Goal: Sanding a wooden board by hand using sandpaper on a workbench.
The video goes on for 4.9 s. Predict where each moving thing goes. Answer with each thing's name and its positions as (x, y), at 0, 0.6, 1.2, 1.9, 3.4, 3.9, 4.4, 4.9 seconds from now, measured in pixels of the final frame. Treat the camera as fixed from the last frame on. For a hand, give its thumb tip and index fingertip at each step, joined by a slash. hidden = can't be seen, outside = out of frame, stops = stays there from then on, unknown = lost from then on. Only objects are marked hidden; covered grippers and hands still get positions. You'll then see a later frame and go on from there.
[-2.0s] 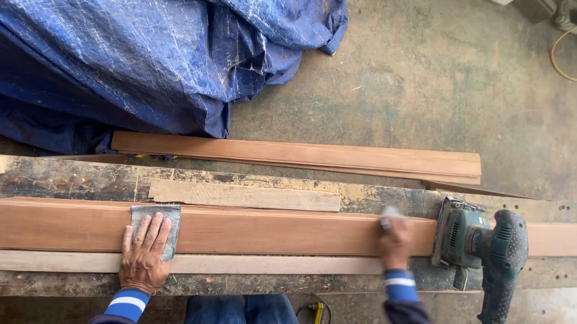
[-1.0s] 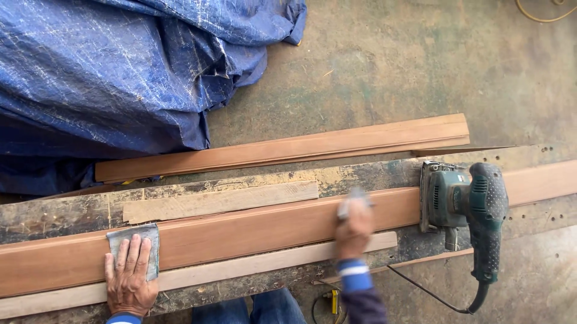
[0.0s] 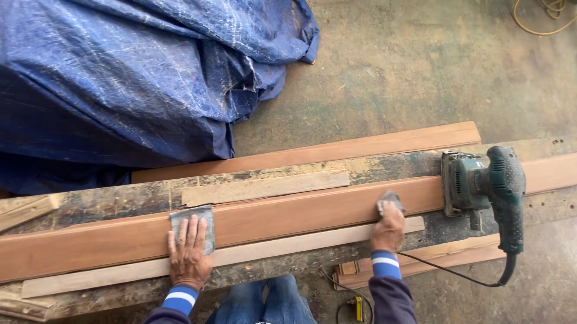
square gray sandpaper sheet: (193, 229) (188, 238) (312, 285) (366, 300) (221, 219) stops
small folded gray sandpaper: (390, 203) (390, 223) (362, 273) (395, 270) (372, 199) (381, 194) (391, 208) (392, 204)
left hand: (210, 248)/(202, 220) (207, 256)/(196, 228) (301, 276)/(308, 245) (351, 287)/(368, 277) (229, 228)/(217, 207) stops
right hand: (360, 213)/(357, 202) (371, 232)/(373, 218) (364, 273)/(357, 252) (386, 270)/(377, 266) (371, 208)/(373, 200) (377, 203)/(379, 193) (389, 215)/(389, 209) (389, 211)/(391, 207)

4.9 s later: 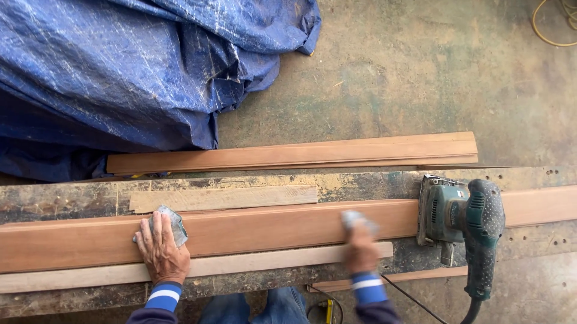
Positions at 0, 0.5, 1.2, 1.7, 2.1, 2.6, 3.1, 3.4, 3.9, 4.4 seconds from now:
square gray sandpaper sheet: (168, 228) (166, 227) (165, 227) (147, 232) (60, 240) (60, 234) stops
small folded gray sandpaper: (359, 223) (363, 224) (388, 239) (402, 245) (207, 237) (171, 227) (219, 219) (293, 213) (230, 237) (195, 240)
left hand: (176, 236)/(164, 215) (174, 236)/(163, 215) (175, 235)/(163, 214) (149, 244)/(143, 219) (73, 251)/(63, 225) (80, 247)/(66, 219) stops
right hand: (354, 230)/(357, 226) (360, 230)/(363, 224) (379, 244)/(378, 245) (390, 249)/(391, 240) (218, 250)/(214, 234) (171, 241)/(167, 226) (215, 227)/(219, 215) (285, 220)/(294, 209) (235, 251)/(229, 235) (202, 252)/(198, 235)

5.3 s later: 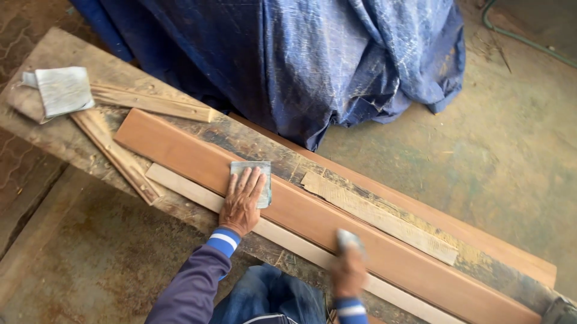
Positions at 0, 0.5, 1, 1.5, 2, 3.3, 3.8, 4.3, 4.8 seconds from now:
square gray sandpaper sheet: (251, 184) (252, 183) (182, 157) (186, 151) (184, 153) (209, 171) (210, 173) (324, 234) (369, 254)
small folded gray sandpaper: (350, 242) (426, 280) (234, 192) (253, 181) (299, 203) (270, 209) (253, 206) (394, 279) (395, 277)
left hand: (254, 197)/(262, 174) (252, 197)/(263, 172) (170, 168)/(194, 155) (171, 167)/(196, 152) (172, 167)/(195, 152) (207, 191)/(225, 168) (206, 192)/(226, 170) (314, 254)/(335, 239) (351, 273)/(377, 258)
right hand: (344, 247)/(342, 232) (384, 256)/(390, 249) (232, 204)/(239, 189) (246, 185)/(254, 176) (287, 203)/(291, 205) (269, 219)/(273, 208) (251, 216)/(256, 203) (389, 283)/(385, 286) (385, 278)/(389, 278)

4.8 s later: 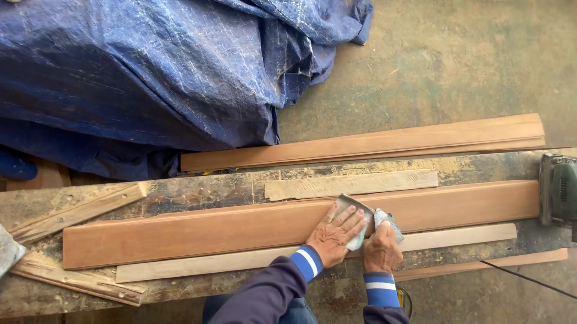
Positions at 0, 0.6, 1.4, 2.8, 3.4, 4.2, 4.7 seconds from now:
square gray sandpaper sheet: (352, 221) (355, 222) (176, 233) (171, 233) (170, 233) stops
small folded gray sandpaper: (388, 225) (388, 227) (347, 235) (240, 230) (224, 229) (326, 218) (250, 227)
left hand: (345, 247)/(360, 220) (350, 245)/(369, 219) (187, 251)/(187, 221) (183, 258)/(182, 222) (180, 257)/(180, 222) (182, 253)/(182, 217) (182, 248)/(179, 220)
right hand: (379, 230)/(383, 229) (379, 231)/(382, 231) (337, 243)/(341, 233) (241, 243)/(236, 227) (234, 237)/(227, 224) (324, 228)/(327, 219) (256, 239)/(252, 222)

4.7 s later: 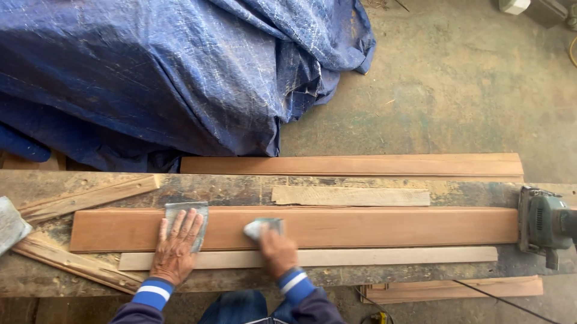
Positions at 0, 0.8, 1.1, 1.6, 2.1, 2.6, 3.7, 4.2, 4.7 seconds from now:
square gray sandpaper sheet: (187, 225) (300, 237) (434, 240) (290, 224) (286, 222) (285, 221) (420, 219) (470, 204) (482, 221)
small folded gray sandpaper: (263, 229) (460, 229) (466, 231) (367, 227) (441, 222) (464, 210) (481, 269) (454, 283) (432, 294)
left hand: (199, 243)/(200, 215) (318, 247)/(318, 224) (443, 261)/(445, 235) (312, 231)/(296, 211) (310, 230)/(294, 212) (307, 228)/(292, 210) (416, 235)/(432, 218) (463, 221)/(482, 207) (475, 245)/(489, 225)
right hand: (268, 241)/(266, 224) (451, 234)/(455, 225) (458, 238)/(462, 227) (368, 237)/(366, 225) (434, 228)/(433, 217) (463, 212)/(462, 208) (482, 269)/(479, 264) unknown

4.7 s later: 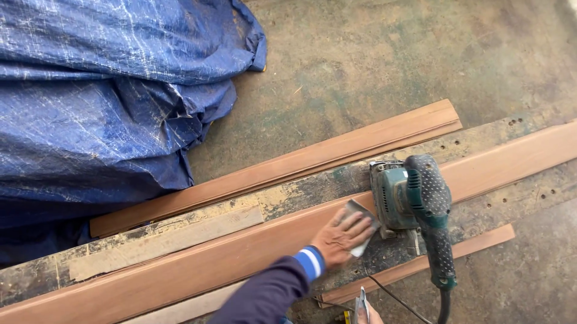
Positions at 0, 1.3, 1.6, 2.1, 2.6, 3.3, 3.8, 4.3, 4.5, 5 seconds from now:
square gray sandpaper sheet: (359, 227) (205, 264) (205, 264) (202, 263) (220, 266) (238, 265) outside outside outside outside
small folded gray sandpaper: (362, 306) (250, 251) (368, 222) (358, 228) (343, 239) (245, 264) (173, 282) (98, 305) (64, 316) (102, 295)
left hand: (352, 257)/(367, 230) (210, 286)/(218, 258) (209, 289)/(216, 259) (206, 285)/(213, 257) (225, 283)/(233, 257) (251, 283)/(247, 256) outside/(27, 318) outside outside outside
right hand: (370, 317)/(369, 308) (251, 262)/(250, 246) (357, 225)/(361, 216) (353, 232)/(356, 225) (338, 246)/(341, 233) unknown

